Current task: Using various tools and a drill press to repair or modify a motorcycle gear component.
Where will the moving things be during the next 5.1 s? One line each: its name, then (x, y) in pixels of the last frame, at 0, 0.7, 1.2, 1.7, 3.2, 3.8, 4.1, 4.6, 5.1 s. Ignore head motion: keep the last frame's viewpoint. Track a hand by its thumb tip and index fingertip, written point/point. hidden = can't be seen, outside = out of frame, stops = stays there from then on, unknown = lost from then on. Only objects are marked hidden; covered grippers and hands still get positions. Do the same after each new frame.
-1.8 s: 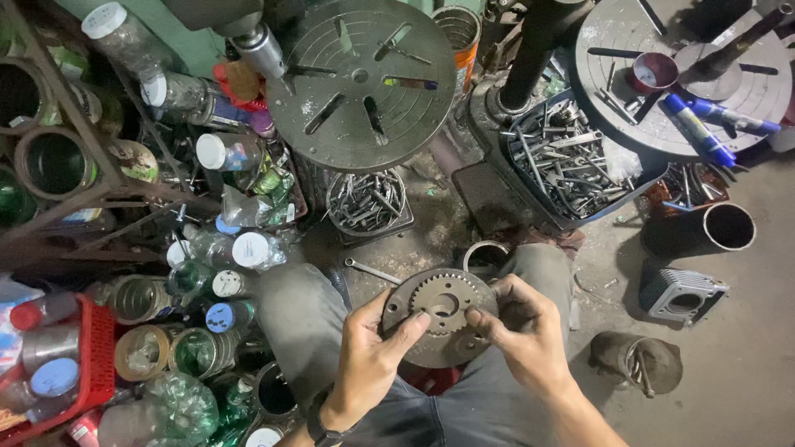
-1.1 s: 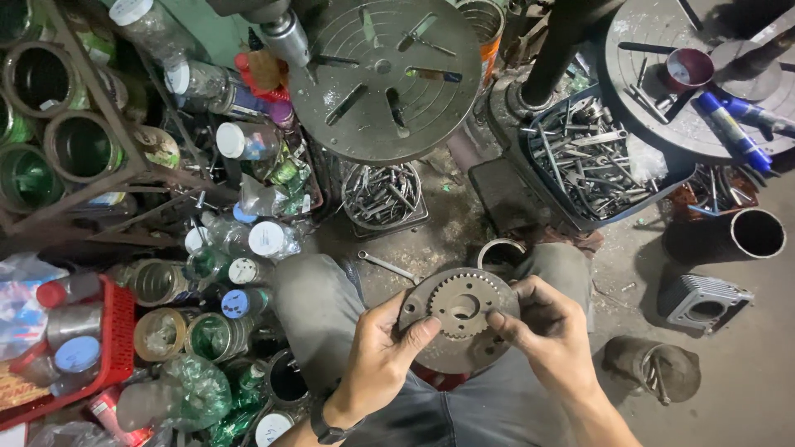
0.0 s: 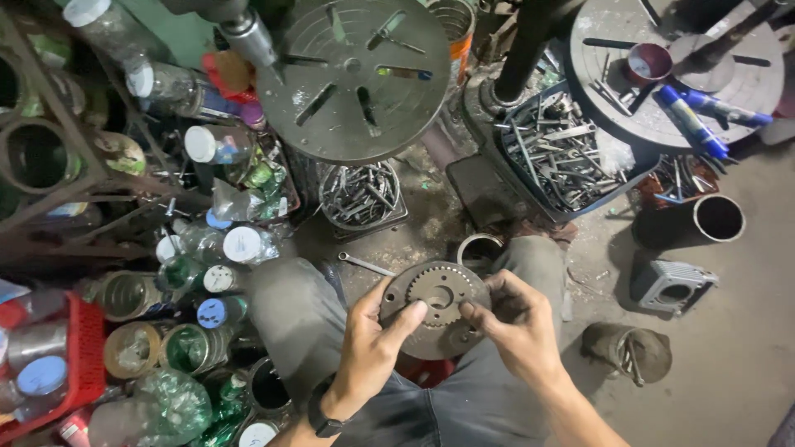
round metal plate with toothed sprocket: (435, 309) (434, 292) (429, 288) (394, 273) (432, 281) (420, 309) (406, 305) (392, 305) (400, 314)
silver locking pliers: hidden (589, 381) (589, 381) hidden (524, 380) (525, 373) (526, 367) (527, 354) (489, 357)
left hand: (422, 306)/(427, 284) (423, 286)/(424, 268) (419, 281)/(419, 261) (381, 270)/(377, 247) (419, 274)/(413, 256) (413, 301)/(406, 281) (394, 297)/(391, 273) (380, 295)/(385, 272) (390, 302)/(397, 276)
right hand: (469, 308)/(475, 300) (460, 288)/(467, 286) (454, 283)/(460, 277) (457, 263)/(451, 262) (543, 387)/(547, 380) unknown

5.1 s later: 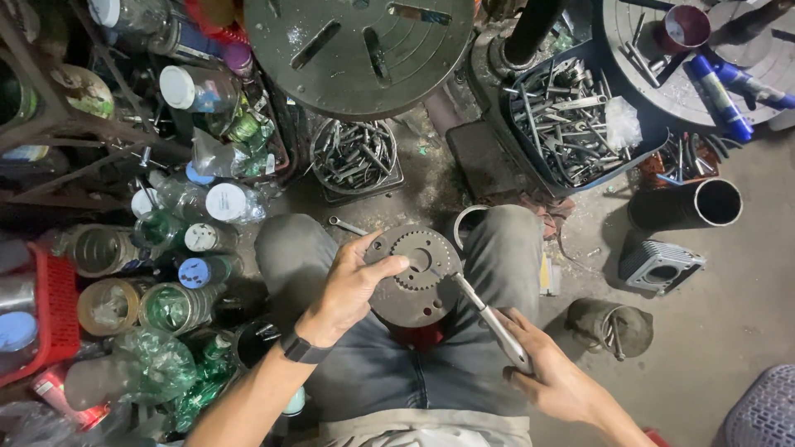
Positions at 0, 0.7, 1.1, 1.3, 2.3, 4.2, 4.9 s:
round metal plate with toothed sprocket: (412, 276) (421, 284) (422, 287) (427, 291) (425, 294) (415, 264) (452, 261)
silver locking pliers: (493, 323) (494, 329) (493, 328) (495, 331) (489, 341) (518, 315) (531, 318)
left hand: (403, 262)/(410, 236) (414, 271)/(418, 244) (418, 274)/(421, 249) (422, 281)/(423, 257) (420, 282)/(422, 260) (391, 253)/(405, 227) (444, 257)/(444, 240)
right hand: (514, 380)/(494, 310) (516, 381)/(490, 308) (502, 367)/(506, 313) (494, 358)/(510, 334) (525, 386)/(513, 324) (546, 393)/(531, 371) (548, 381)/(552, 359)

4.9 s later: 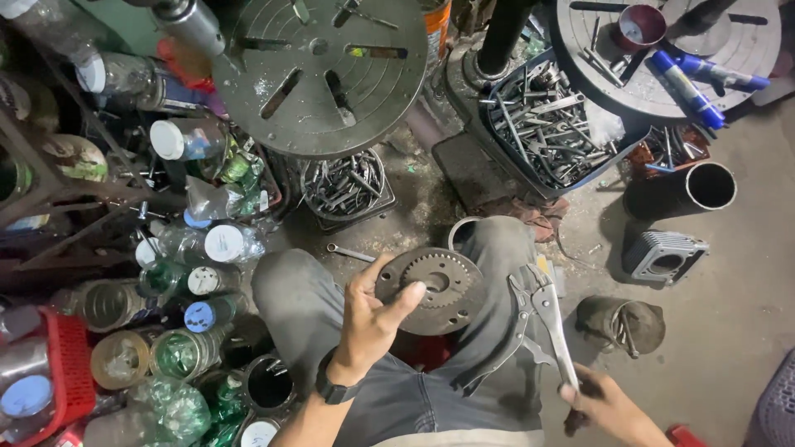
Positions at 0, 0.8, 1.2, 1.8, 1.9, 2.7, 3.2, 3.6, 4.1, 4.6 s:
round metal plate with toothed sprocket: (430, 291) (422, 369) (386, 367) (400, 369) (402, 369) (406, 378) (408, 381) (412, 377) (427, 343) (435, 311)
silver locking pliers: (537, 328) (695, 357) (541, 365) (511, 385) (511, 385) (499, 389) (496, 390) (493, 390) (502, 384) (496, 361)
left hand: (421, 288)/(421, 270) (398, 394)/(411, 372) (384, 353)/(393, 327) (404, 353)/(411, 335) (407, 355)/(414, 340) (415, 365)/(427, 353) (418, 369)/(429, 355) (422, 367)/(434, 353) (435, 338)/(445, 320) (439, 304)/(448, 284)
right hand: (559, 395)/(561, 370) (578, 426)/(577, 367) (563, 436)/(555, 373) (564, 437)/(511, 366) (563, 438)/(510, 368) (547, 421)/(518, 357) (542, 420)/(513, 356) (534, 416)/(508, 380) (531, 426)/(511, 372) (517, 409)/(508, 361)

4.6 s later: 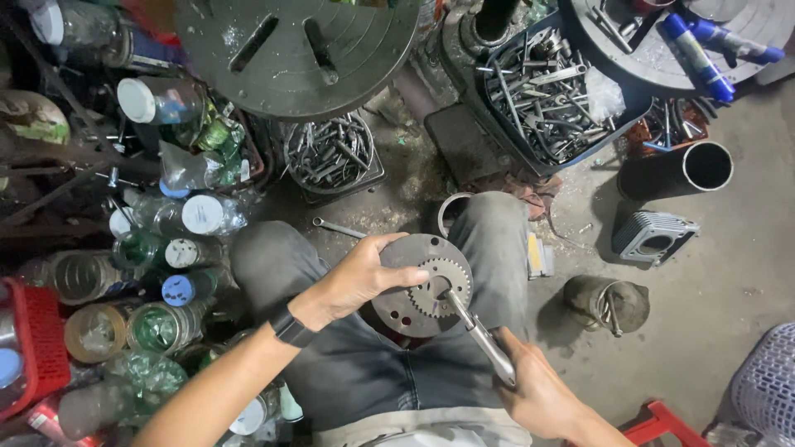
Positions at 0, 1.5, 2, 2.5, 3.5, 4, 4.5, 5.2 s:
round metal plate with toothed sprocket: (420, 284) (408, 317) (358, 278) (342, 260) (348, 268) (355, 257) (351, 251) (362, 266)
silver locking pliers: (482, 337) (490, 361) (523, 291) (519, 292) (519, 297) (554, 323) (663, 318) (482, 304)
left hand: (425, 278)/(435, 256) (413, 309)/(425, 287) (359, 271)/(361, 242) (338, 253)/(339, 227) (344, 259)/(344, 233) (354, 246)/(352, 218) (349, 240)/(345, 209) (360, 253)/(364, 222)
right hand: (502, 384)/(494, 336) (513, 409)/(509, 337) (534, 315)/(530, 305) (561, 370)/(554, 337) (545, 364)/(548, 349) (549, 392)/(565, 352) outside/(584, 366) (500, 365)/(488, 298)

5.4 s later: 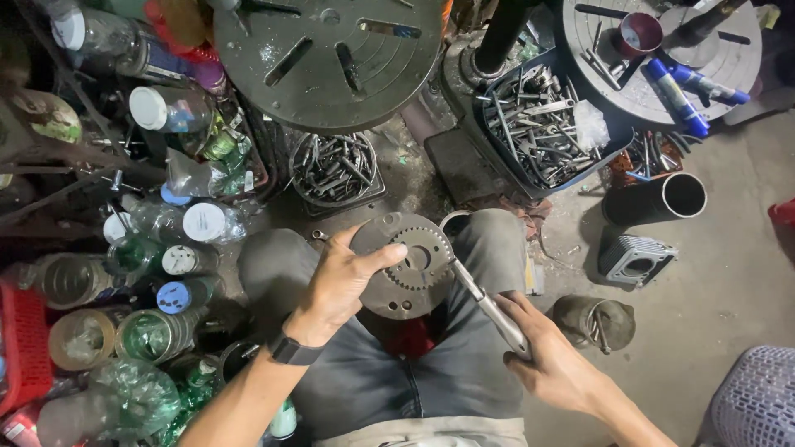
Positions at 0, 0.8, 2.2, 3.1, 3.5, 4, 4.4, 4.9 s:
round metal plate with toothed sprocket: (400, 264) (414, 273) (405, 279) (412, 299) (408, 311) (425, 345) (441, 350) (432, 350)
silver locking pliers: (492, 309) (487, 304) (515, 312) (512, 314) (503, 309) (489, 332) (499, 310) (499, 310)
left hand: (401, 251)/(403, 226) (416, 259)/(420, 236) (403, 269)/(402, 250) (411, 293)/(413, 275) (406, 308)/(406, 288) (425, 347)/(420, 328) (438, 348)/(434, 330) (434, 345)/(428, 329)
right hand: (512, 363)/(490, 297) (508, 347)/(500, 311) (564, 375)/(557, 369) (559, 357)/(550, 362) (523, 339)/(537, 350) (516, 359)/(538, 350) (497, 362)/(504, 336) (481, 352)/(489, 334)

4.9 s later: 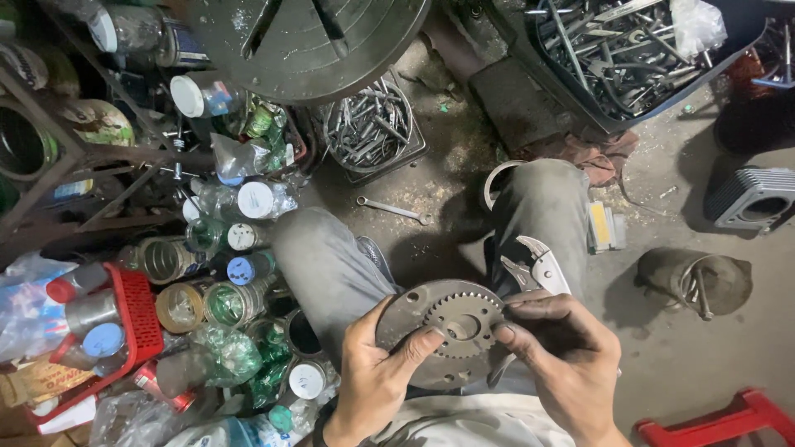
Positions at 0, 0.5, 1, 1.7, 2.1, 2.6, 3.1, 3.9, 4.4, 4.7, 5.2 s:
round metal plate with toothed sprocket: (443, 334) (442, 335) (444, 332) (450, 317) (439, 313) (471, 408) (454, 444) outside outside outside (330, 437)
left hand: (440, 333)/(436, 313) (434, 333)/(435, 311) (434, 325)/(441, 308) (448, 312)/(453, 289) (436, 319)/(437, 290) outside (407, 428)/(430, 432) outside outside outside outside
right hand: (506, 334)/(517, 313) (505, 334)/(517, 316) (498, 333)/(516, 306) (507, 318)/(517, 287) (493, 332)/(498, 307) (525, 387)/(526, 369) (515, 431)/(522, 416) (482, 404)/(527, 432) (373, 408)/(381, 420) (370, 394)/(378, 414) (401, 357)/(387, 352)

